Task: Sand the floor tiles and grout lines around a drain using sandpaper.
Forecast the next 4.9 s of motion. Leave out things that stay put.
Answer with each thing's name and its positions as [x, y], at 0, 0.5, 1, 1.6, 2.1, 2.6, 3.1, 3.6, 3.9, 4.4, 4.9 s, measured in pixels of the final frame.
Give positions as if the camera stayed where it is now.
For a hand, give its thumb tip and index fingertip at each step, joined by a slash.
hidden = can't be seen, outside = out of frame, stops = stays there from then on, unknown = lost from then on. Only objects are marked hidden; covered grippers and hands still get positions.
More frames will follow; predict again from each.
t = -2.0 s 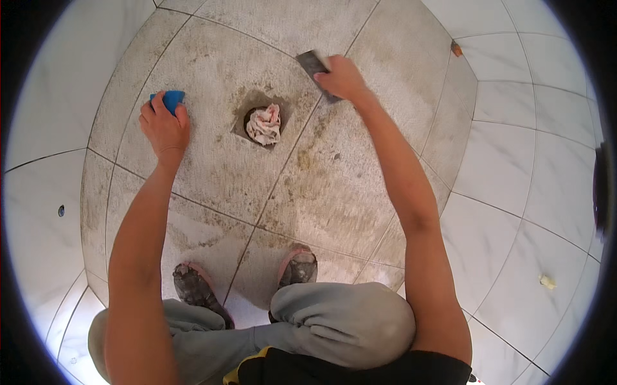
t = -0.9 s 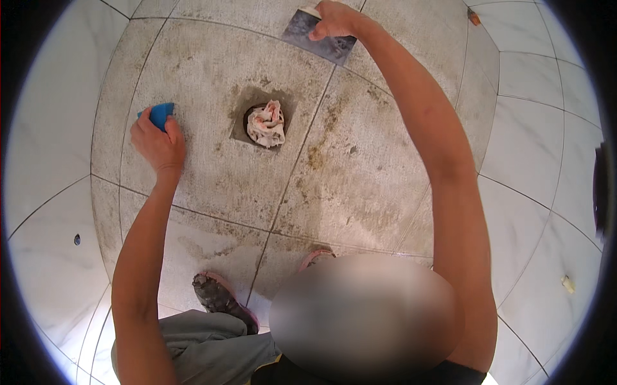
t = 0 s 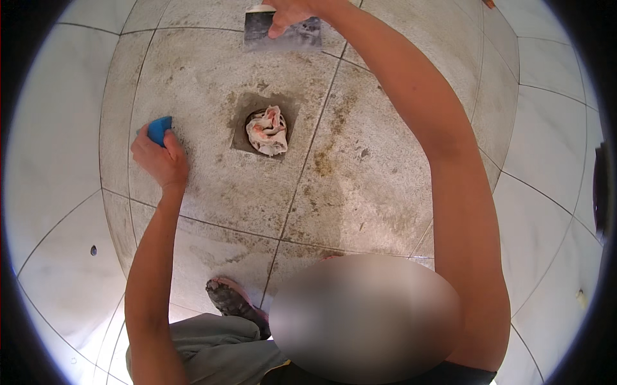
flat metal scraper: [282, 30] [333, 68] [314, 51] [285, 64] [284, 55] [341, 53] [316, 59] [333, 57] [321, 77] stops
left hand: [165, 131]/[145, 124] [169, 128]/[149, 121] [170, 128]/[151, 120] [171, 128]/[151, 121] [173, 126]/[152, 117] stops
right hand: [274, 29]/[274, 27] [324, 66]/[338, 57] [308, 42]/[324, 34] [278, 58]/[294, 46] [277, 49]/[283, 36] [340, 79]/[338, 66] [334, 73]/[322, 59] [346, 71]/[336, 55] [332, 86]/[328, 76] [331, 86]/[325, 80] [335, 92]/[320, 77]

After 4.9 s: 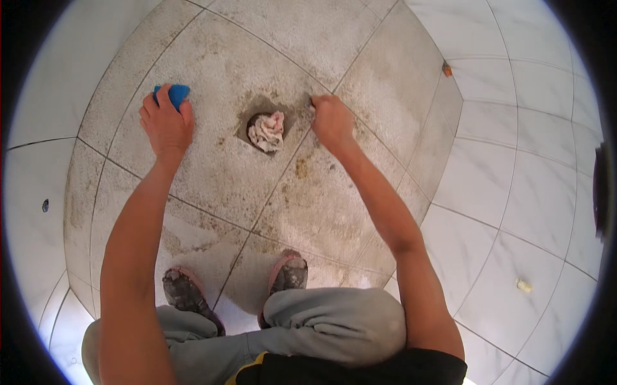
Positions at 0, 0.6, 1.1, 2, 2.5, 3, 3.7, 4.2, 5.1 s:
flat metal scraper: [313, 104] [319, 79] [319, 77] [409, 172] [414, 221] [320, 211] [362, 220] [328, 258] [297, 224]
blue plastic scraper: [173, 96] [176, 84] [177, 88] [354, 90] [324, 156] [191, 32] [122, 72] [144, 54] [110, 63]
left hand: [182, 97]/[168, 82] [188, 95]/[175, 77] [188, 95]/[175, 78] [348, 93]/[357, 82] [316, 153]/[329, 154] [200, 34]/[209, 5] [125, 55]/[129, 52] [177, 33]/[173, 25] [134, 34]/[132, 33]
right hand: [321, 115]/[312, 101] [324, 92]/[320, 88] [323, 82]/[321, 80] [410, 177]/[410, 164] [420, 217]/[423, 211] [304, 220]/[297, 206] [365, 226]/[363, 219] [317, 266]/[312, 253] [293, 219]/[291, 210]

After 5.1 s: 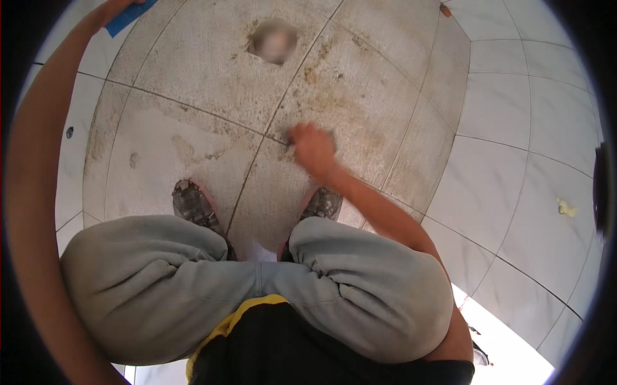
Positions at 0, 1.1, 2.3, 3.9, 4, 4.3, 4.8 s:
flat metal scraper: [308, 141] [315, 104] [327, 75] [312, 126] [300, 129] [293, 136] [289, 140]
blue plastic scraper: [130, 15] [113, 22] [123, 22] [203, 53] [202, 54] [205, 59] [211, 57]
left hand: outside [120, 4]/[122, 10] [130, 9]/[129, 11] [194, 79]/[212, 37] stops
right hand: [304, 135]/[301, 127] [305, 103]/[303, 98] [326, 77]/[330, 73] [306, 124]/[315, 121] [297, 126]/[306, 122] [284, 134]/[292, 129] [283, 135]/[292, 131]

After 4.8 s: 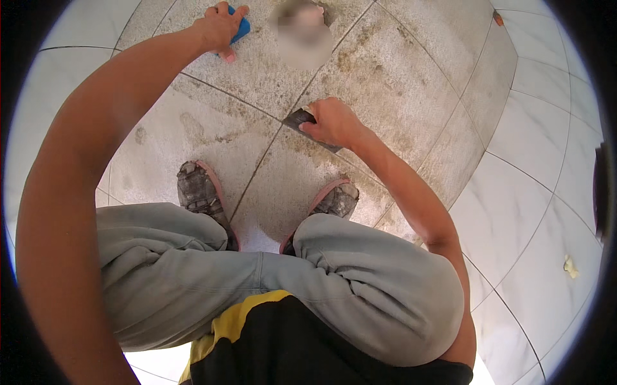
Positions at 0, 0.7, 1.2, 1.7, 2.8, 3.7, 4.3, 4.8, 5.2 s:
flat metal scraper: [312, 130] [316, 131] [300, 127] [342, 127] [309, 111] [328, 99] [348, 75] [325, 104] [348, 81]
blue plastic scraper: [236, 27] [232, 30] [228, 29] [224, 23] [232, 26] [235, 26] [241, 25] [234, 26] [236, 24]
left hand: [218, 52]/[242, 7] [237, 57]/[253, 8] [212, 53]/[236, 8] [206, 48]/[232, 5] [219, 54]/[237, 11] [216, 54]/[238, 8] [241, 52]/[254, 2] [215, 52]/[237, 7] [220, 52]/[239, 9]
right hand: [307, 124]/[317, 120] [309, 121]/[320, 116] [298, 127]/[309, 122] [340, 129]/[347, 128] [311, 114]/[321, 109] [322, 120]/[308, 115] [340, 88]/[328, 80] [319, 117]/[308, 113] [331, 100]/[319, 95]

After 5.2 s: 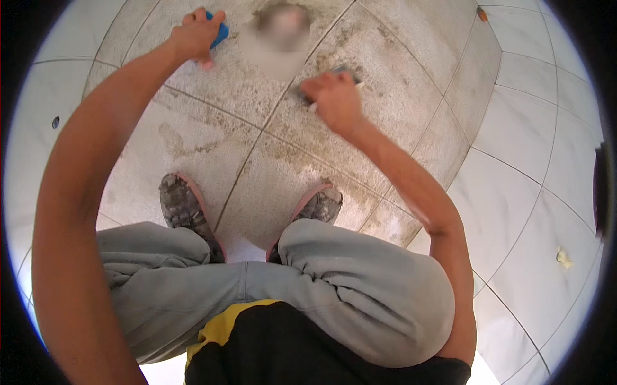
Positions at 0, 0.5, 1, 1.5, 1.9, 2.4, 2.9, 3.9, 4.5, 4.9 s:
flat metal scraper: [328, 87] [337, 78] [365, 85] [312, 127] [342, 114] [319, 112] [322, 121] [307, 99] [315, 131] [303, 114]
blue plastic scraper: [216, 33] [215, 32] [217, 31] [211, 38] [215, 34] [238, 57] [311, 110] [219, 32] [223, 32] [213, 36]
left hand: [201, 62]/[220, 17] [201, 63]/[220, 17] [203, 62]/[224, 14] [196, 68]/[213, 20] [201, 67]/[228, 11] [232, 70]/[250, 43] [317, 114]/[296, 106] [202, 56]/[212, 21] [205, 55]/[215, 22] [196, 58]/[206, 14]
right hand: [312, 107]/[299, 102] [326, 85]/[319, 80] [352, 86]/[350, 82] [321, 88]/[321, 84] [342, 102]/[349, 103] [328, 93]/[329, 102] [331, 106]/[332, 112] [296, 99]/[301, 99] [311, 129]/[314, 127] [301, 124]/[304, 127]

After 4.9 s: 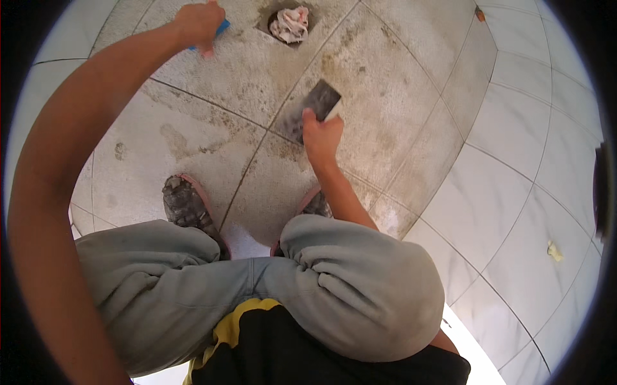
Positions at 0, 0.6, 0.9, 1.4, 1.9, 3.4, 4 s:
flat metal scraper: [311, 112] [298, 126] [303, 113] [303, 101] [322, 135] [323, 120] [309, 135]
left hand: [201, 52]/[212, 6] [203, 55]/[213, 6] [204, 54]/[212, 24] [205, 53]/[212, 26] [201, 50]/[215, 5] [207, 55]/[210, 26] [202, 49]/[212, 15]
right hand: [309, 122]/[312, 124] [297, 125]/[301, 123] [300, 113]/[302, 113] [302, 102]/[307, 102] [318, 135]/[323, 139] [323, 116]/[332, 115] [316, 148]/[306, 136]

